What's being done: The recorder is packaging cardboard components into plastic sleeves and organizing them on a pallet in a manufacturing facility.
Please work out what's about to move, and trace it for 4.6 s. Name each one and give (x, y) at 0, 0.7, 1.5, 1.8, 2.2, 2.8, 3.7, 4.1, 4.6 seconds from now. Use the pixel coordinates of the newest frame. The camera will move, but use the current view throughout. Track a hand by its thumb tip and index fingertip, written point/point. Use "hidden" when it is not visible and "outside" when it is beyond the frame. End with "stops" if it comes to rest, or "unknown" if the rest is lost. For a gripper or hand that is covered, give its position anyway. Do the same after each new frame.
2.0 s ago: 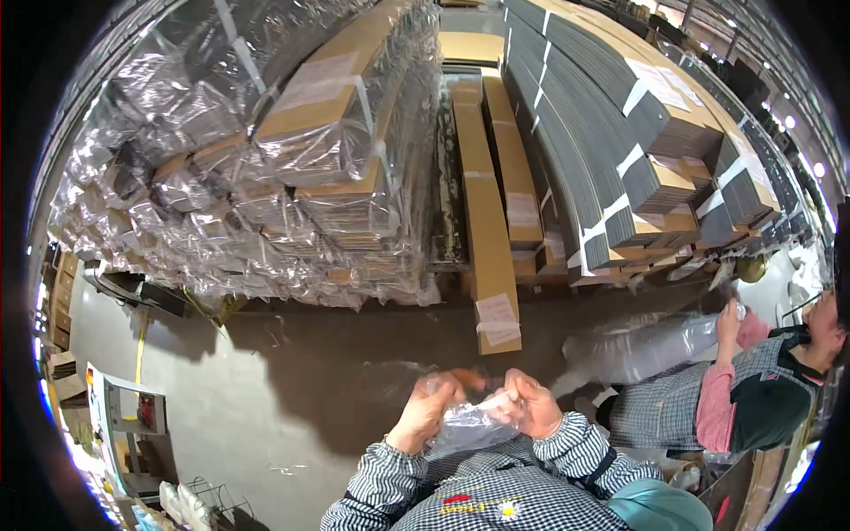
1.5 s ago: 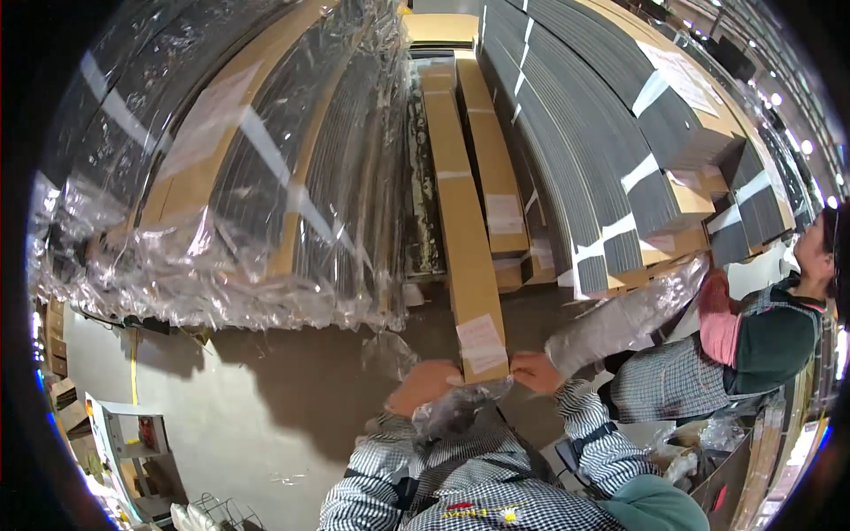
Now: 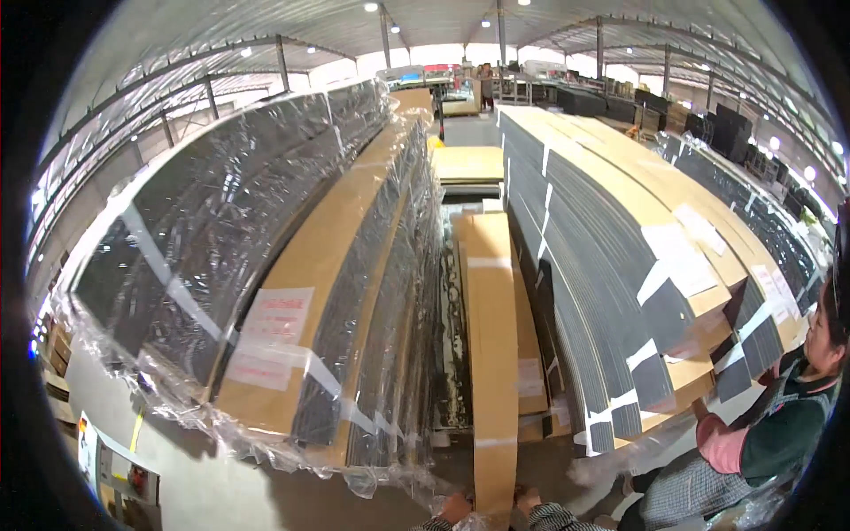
long strapped bundle of flat cardboard: (493, 358) (514, 494) (558, 472) (562, 355) (473, 251) (290, 229) stops
long strapped bundle of flat cardboard: hidden (484, 391) (484, 391) (487, 370) (490, 353) (492, 338) (492, 406) stops
bunch of clear plastic sleeves: (458, 518) outside hidden outside outside (377, 525) outside outside outside
left hand: (466, 476)/(458, 473) (453, 516)/(452, 498) unknown
right hand: (521, 480)/(510, 488) (536, 478)/(521, 477) outside outside/(473, 524) (474, 75)/(440, 104) (494, 423)/(509, 398) outside outside (518, 525)/(512, 524)

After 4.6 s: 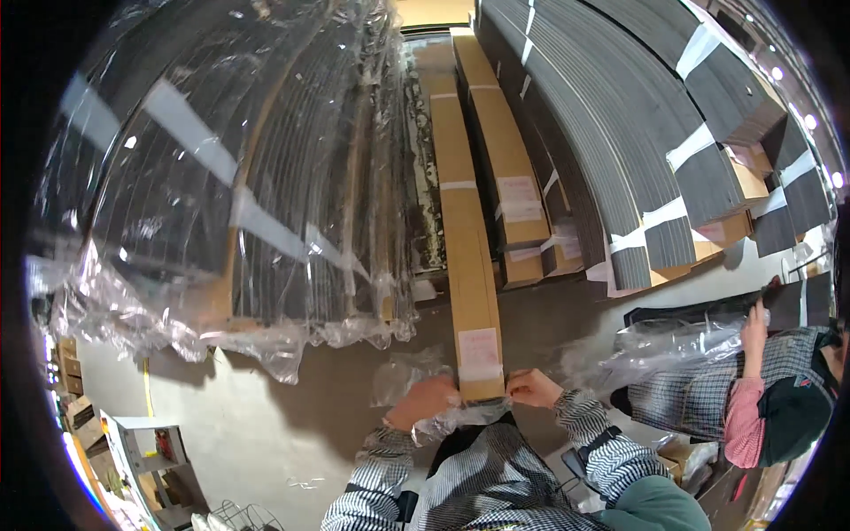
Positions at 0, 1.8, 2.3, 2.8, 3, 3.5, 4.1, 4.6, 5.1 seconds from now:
long strapped bundle of flat cardboard: (465, 239) (447, 122) (578, 409) (449, 471) outside outside outside hidden hidden
long strapped bundle of flat cardboard: outside outside outside outside outside outside outside outside (733, 74)
bunch of clear plastic sleeves: (454, 419) (404, 367) (389, 452) (405, 457) outside outside (312, 495) outside outside
left hand: (452, 398)/(452, 393) (449, 351)/(440, 331) (431, 429)/(419, 401) (399, 427)/(396, 400) outside unknown
right hand: (513, 392)/(506, 392) (807, 259)/(812, 263) (503, 337)/(487, 341) (497, 385)/(500, 378) (528, 486)/(597, 394) (488, 387)/(509, 317) outside (719, 61)/(732, 44) (763, 477)/(806, 426)

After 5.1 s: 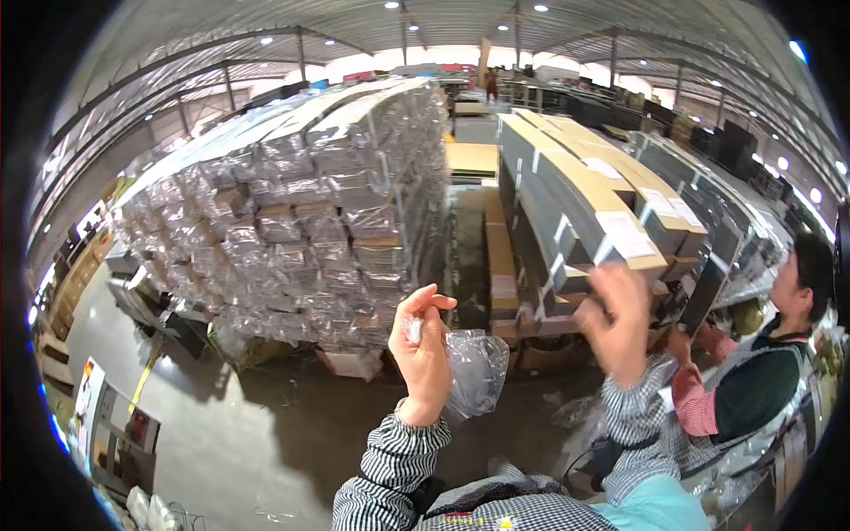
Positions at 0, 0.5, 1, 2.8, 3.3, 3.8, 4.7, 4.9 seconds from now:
long strapped bundle of flat cardboard: (578, 192) (578, 192) (578, 192) (602, 303) (519, 395) (445, 392) (456, 263) (450, 261)
bunch of clear plastic sleeves: (471, 374) (569, 394) (586, 355) (556, 393) (502, 439) (440, 411) (393, 345) (407, 343)
left hand: (432, 310)/(430, 291) (551, 344)/(555, 353) (585, 308)/(597, 302) (553, 382)/(548, 348) (490, 406)/(486, 373) (371, 360)/(394, 330) (366, 317)/(360, 317) (389, 314)/(378, 305)
right hand: (579, 304)/(596, 280) (645, 363)/(630, 384) (647, 304)/(649, 306) (595, 361)/(590, 353) (547, 380)/(550, 380) (491, 452)/(499, 399) (451, 319)/(463, 308) (448, 283)/(454, 264)

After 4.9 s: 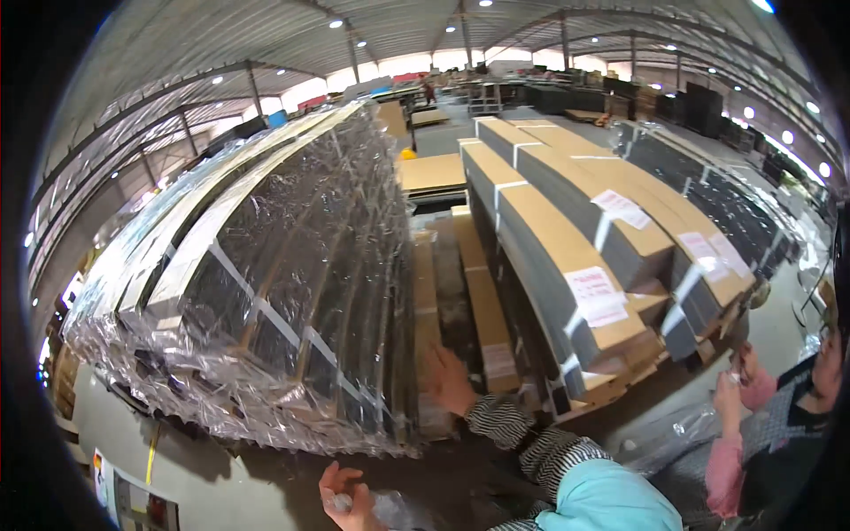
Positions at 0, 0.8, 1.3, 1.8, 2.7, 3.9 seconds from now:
long strapped bundle of flat cardboard: (542, 232) (542, 232) (542, 232) (542, 232) (607, 329) (553, 522)
bunch of clear plastic sleeves: (392, 510) outside outside (614, 522) (613, 509) hidden
left hand: (361, 479)/(346, 463) outside/(529, 522) (619, 511)/(613, 524) (592, 500)/(611, 485) (618, 443)/(621, 449) (525, 506)/(518, 489)
right hand: (436, 377)/(440, 352) outside (680, 519)/(681, 517) (675, 470)/(675, 469) (689, 398)/(684, 398) (586, 487)/(583, 479)

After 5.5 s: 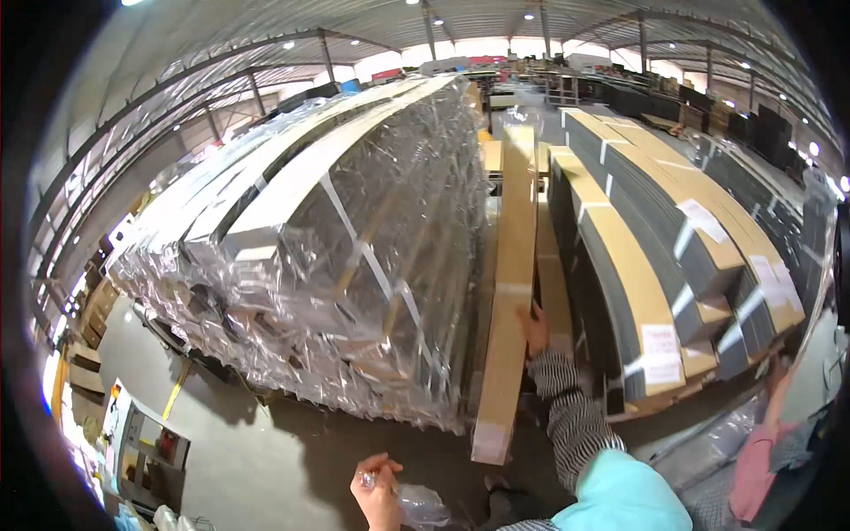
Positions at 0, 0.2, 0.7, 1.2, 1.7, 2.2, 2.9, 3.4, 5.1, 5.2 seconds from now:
long strapped bundle of flat cardboard: (513, 285) (536, 300) (494, 313) stops
long strapped bundle of flat cardboard: (618, 252) (618, 252) (629, 264) (646, 331) (646, 331) (646, 331) (652, 339) (621, 341) (555, 479) (549, 477)
bunch of clear plastic sleeves: (418, 507) (443, 471) (464, 509) outside outside (622, 524) (617, 513) (538, 503) outside outside
left hand: (388, 464)/(385, 455) (418, 433)/(416, 422) (433, 480)/(431, 464) outside/(532, 517) (615, 521)/outside (592, 511)/(610, 501) (616, 438)/(617, 439) (587, 464)/(585, 479) (540, 527)/outside outside
right hand: (519, 314)/(524, 305) (536, 338)/(544, 333) (641, 361)/(666, 333) outside/(597, 513) (678, 507)/(680, 517) (660, 504)/(664, 501) (698, 433)/(689, 430) (639, 448)/(632, 450) (566, 499)/(584, 466) (553, 513)/(570, 479)

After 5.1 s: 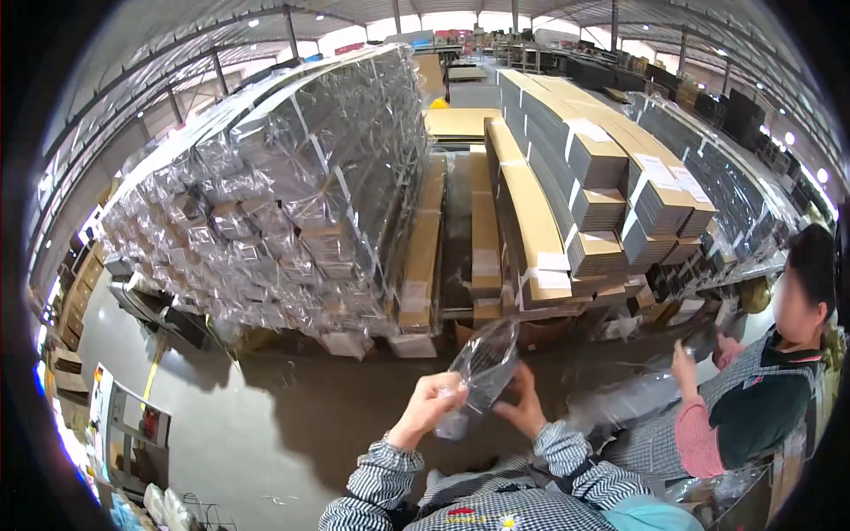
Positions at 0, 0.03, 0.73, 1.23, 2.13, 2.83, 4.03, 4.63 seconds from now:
long strapped bundle of flat cardboard: (487, 372) (483, 372) (439, 207) (421, 227) stops
long strapped bundle of flat cardboard: (526, 199) (526, 199) (526, 199) (526, 199) (526, 199) (526, 199) (525, 270) (483, 264)
bunch of clear plastic sleeves: (458, 405) (457, 402) (356, 364) (386, 330) (476, 397) (533, 421) (485, 368) (494, 420)
left hand: (461, 388)/(452, 400) (450, 383)/(443, 398) (333, 345)/(323, 329) (366, 330)/(373, 321) (447, 377)/(456, 347) (515, 405)/(526, 394) (501, 338)/(507, 348) (492, 353)/(499, 348)
right hand: (499, 391)/(512, 358) (491, 410)/(503, 373) (457, 212)/(454, 214) (461, 237)/(477, 215) (523, 382)/(524, 382) (585, 408)/(587, 412) (564, 331)/(557, 342) (537, 346)/(532, 337)

